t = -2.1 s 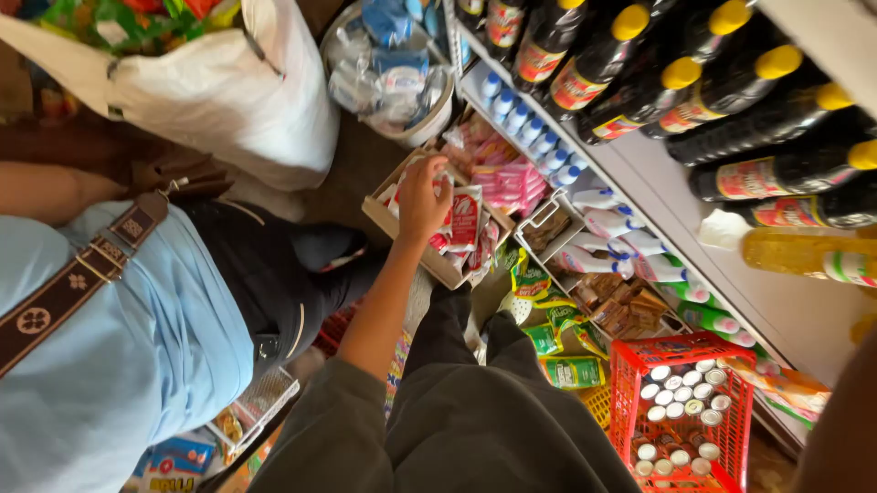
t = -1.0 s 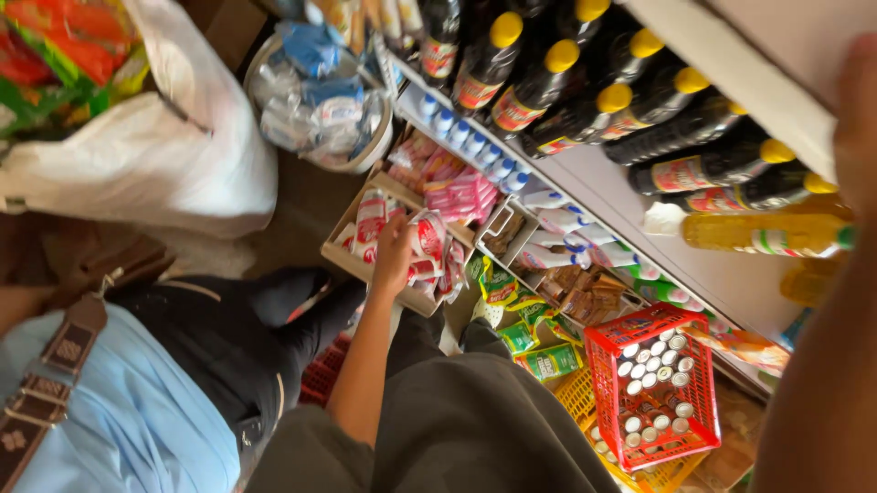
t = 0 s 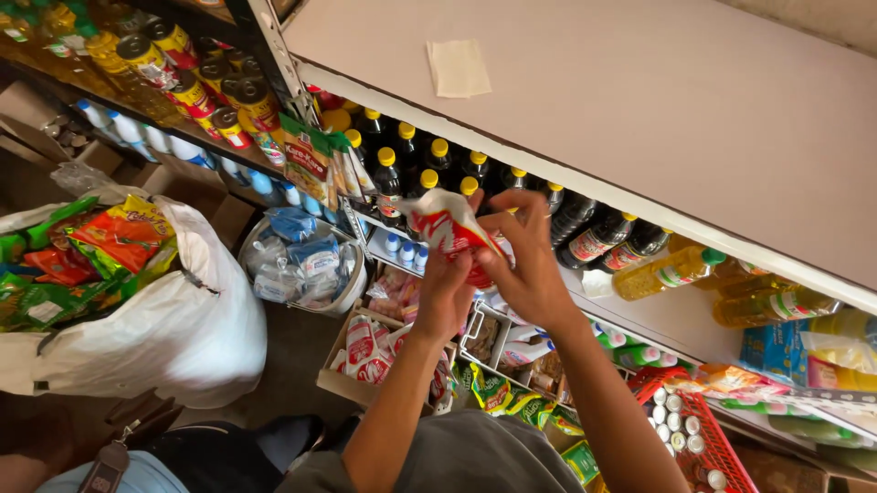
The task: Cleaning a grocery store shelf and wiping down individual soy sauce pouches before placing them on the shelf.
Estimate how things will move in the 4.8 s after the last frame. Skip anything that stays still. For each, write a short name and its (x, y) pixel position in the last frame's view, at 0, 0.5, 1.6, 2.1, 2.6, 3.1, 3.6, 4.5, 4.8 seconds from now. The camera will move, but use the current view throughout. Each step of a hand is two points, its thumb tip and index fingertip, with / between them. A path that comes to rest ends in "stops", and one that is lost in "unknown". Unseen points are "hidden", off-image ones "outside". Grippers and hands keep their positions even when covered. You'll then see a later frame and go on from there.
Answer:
red and white soy sauce pouch: (455, 236) (441, 258) (627, 265) (758, 302) (792, 324) (793, 313) (743, 247) (738, 225) (766, 227)
folded white wiping tissue: (458, 68) (455, 90) (722, 269) outside outside outside (795, 301) outside (852, 266)
left hand: (472, 252)/(458, 202) (448, 273)/(440, 238) (629, 266)/(625, 234) (780, 280)/(774, 251) (806, 301)/(808, 279) (780, 279)/(799, 273) (728, 226)/(749, 208) (723, 206)/(729, 189) (749, 218)/(759, 197)
right hand: (474, 254)/(475, 231) (454, 129)/(460, 111) (673, 329)/(667, 284) (814, 352)/(849, 279) outside (821, 359)/(860, 284) (706, 366)/(730, 303) (802, 301)/(812, 242) (762, 331)/(778, 267)

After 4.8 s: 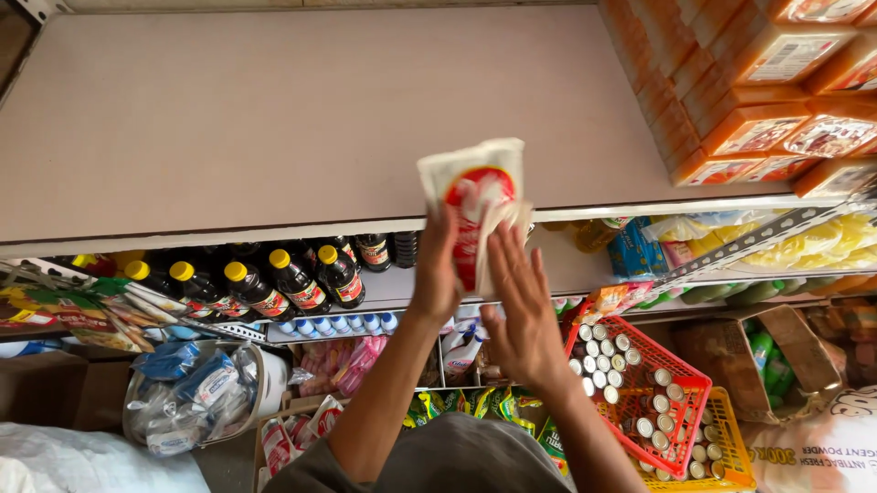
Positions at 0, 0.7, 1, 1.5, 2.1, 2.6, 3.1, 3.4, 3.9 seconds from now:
red and white soy sauce pouch: (474, 205) (478, 216) (482, 211) (479, 260) (510, 266) (492, 235) (498, 252) (488, 221) (495, 203)
folded white wiping tissue: (504, 230) (518, 255) (518, 273) (514, 274) (499, 311) (475, 277) (532, 190) (501, 281) (479, 282)
left hand: (448, 209)/(464, 179) (492, 200)/(479, 179) (477, 198)/(431, 168) (435, 218)/(480, 207) (466, 247)/(535, 249) (448, 228)/(488, 200) (492, 242)/(513, 234) (457, 213)/(526, 183) (471, 169)/(527, 144)
right hand: (488, 312)/(490, 240) (507, 294)/(531, 233) (517, 299)/(537, 256) (539, 299)/(515, 244) (488, 360)/(489, 272) (483, 312)/(455, 225) (500, 249)/(509, 166) (494, 321)/(501, 237) (475, 309)/(467, 260)

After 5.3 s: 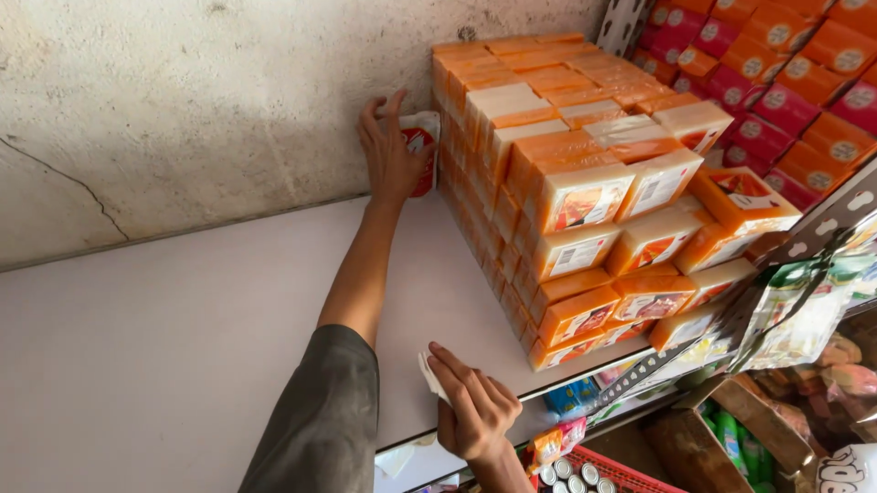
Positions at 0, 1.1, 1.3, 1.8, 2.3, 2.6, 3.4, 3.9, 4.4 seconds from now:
red and white soy sauce pouch: (419, 153) (393, 197) stops
folded white wiping tissue: (433, 375) (444, 370) (453, 402) outside outside outside outside outside outside
left hand: (434, 146)/(403, 93) (384, 289)/(385, 245) (235, 466)/(214, 431) outside outside outside outside outside outside/(321, 474)
right hand: (456, 386)/(429, 358) (451, 378)/(432, 358) (468, 399)/(449, 375) outside outside outside outside outside outside

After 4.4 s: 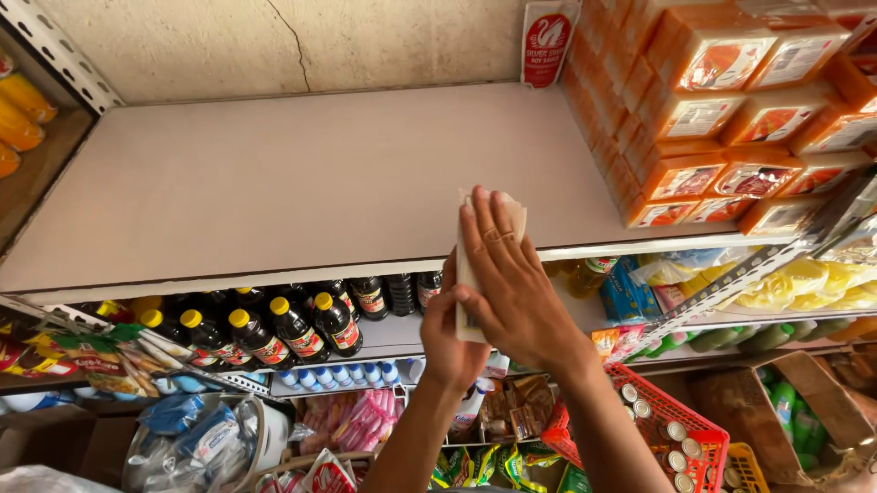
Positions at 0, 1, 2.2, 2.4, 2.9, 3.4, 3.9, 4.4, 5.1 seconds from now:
red and white soy sauce pouch: (473, 267) (473, 282) (474, 252) (458, 253) (453, 258) (438, 260) (470, 270) (495, 258) (458, 251)
folded white wiping tissue: (496, 233) (495, 212) (460, 292) (464, 296) (495, 310) (485, 324) (463, 294) (459, 300) (452, 308)
left hand: (459, 286)/(465, 240) (473, 312)/(472, 241) (415, 246)/(496, 237) (426, 242)/(481, 232) (433, 254)/(442, 229) (418, 247)/(458, 220) (432, 251)/(480, 232) (490, 249)/(487, 217) (432, 257)/(469, 224)
right hand: (455, 288)/(462, 207) (478, 249)/(476, 182) (447, 332)/(430, 269) (455, 351)/(439, 290) (490, 354)/(477, 278) (469, 383)/(470, 296) (436, 355)/(419, 290) (542, 298)/(539, 250) (450, 352)/(439, 278)

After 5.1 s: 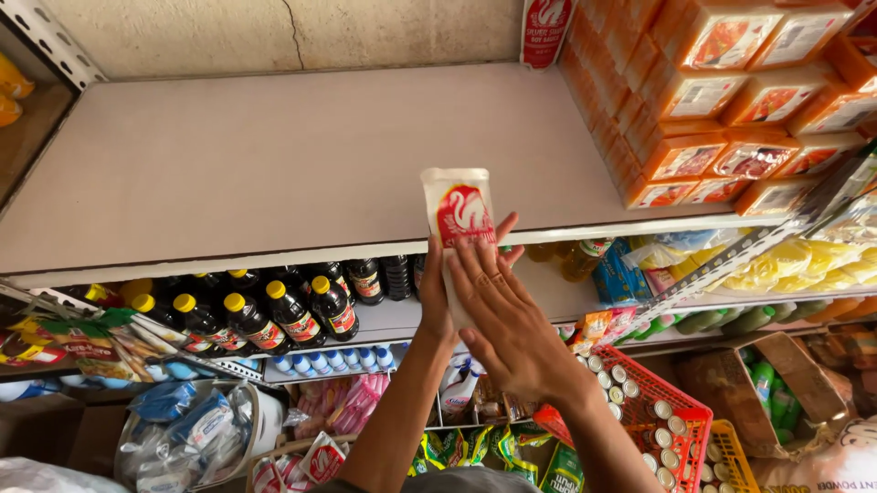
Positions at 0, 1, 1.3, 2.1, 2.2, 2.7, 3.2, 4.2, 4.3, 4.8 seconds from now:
red and white soy sauce pouch: (462, 233) (494, 260) (472, 240) (500, 105) (499, 78) (502, 46) (503, 30) hidden hidden hidden
folded white wiping tissue: (462, 288) (527, 207) (475, 295) (549, 180) (548, 172) (552, 164) (552, 162) hidden hidden hidden
left hand: (437, 239)/(473, 206) (473, 254)/(502, 235) (444, 230)/(481, 206) (510, 98)/(499, 68) (507, 87)/(494, 61) (493, 83)/(489, 57) (501, 66)/(488, 39) (294, 311)/(292, 299) (290, 347)/(287, 339) (332, 465)/(319, 472)
right hand: (460, 331)/(447, 258) (514, 246)/(507, 180) (454, 346)/(444, 287) (552, 182)/(541, 164) (554, 181)/(543, 165) (566, 174)/(551, 156) (562, 173)/(549, 155) unknown

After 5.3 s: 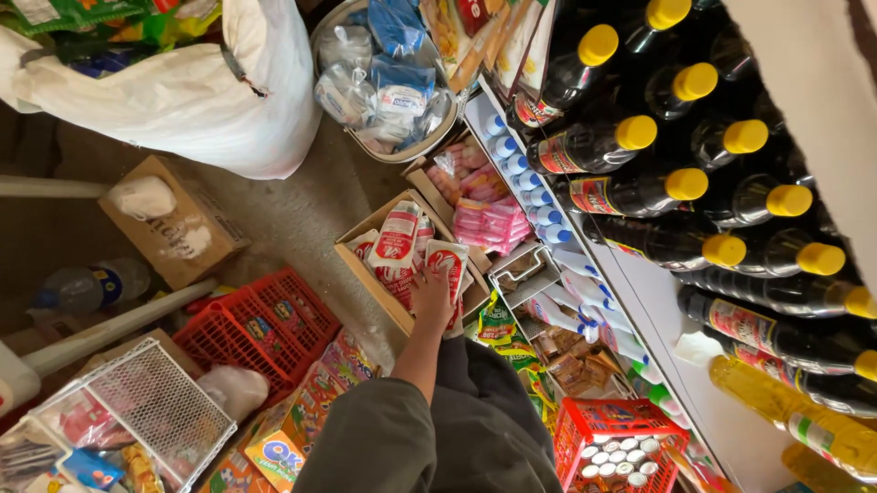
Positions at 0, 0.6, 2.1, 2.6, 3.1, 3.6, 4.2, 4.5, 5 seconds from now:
red and white soy sauce pouch: (443, 274) (451, 284) outside outside outside outside outside outside outside
folded white wiping tissue: hidden (522, 342) outside outside outside outside outside outside outside
left hand: (453, 304)/(440, 268) (459, 290)/(453, 285) outside outside outside outside outside outside outside

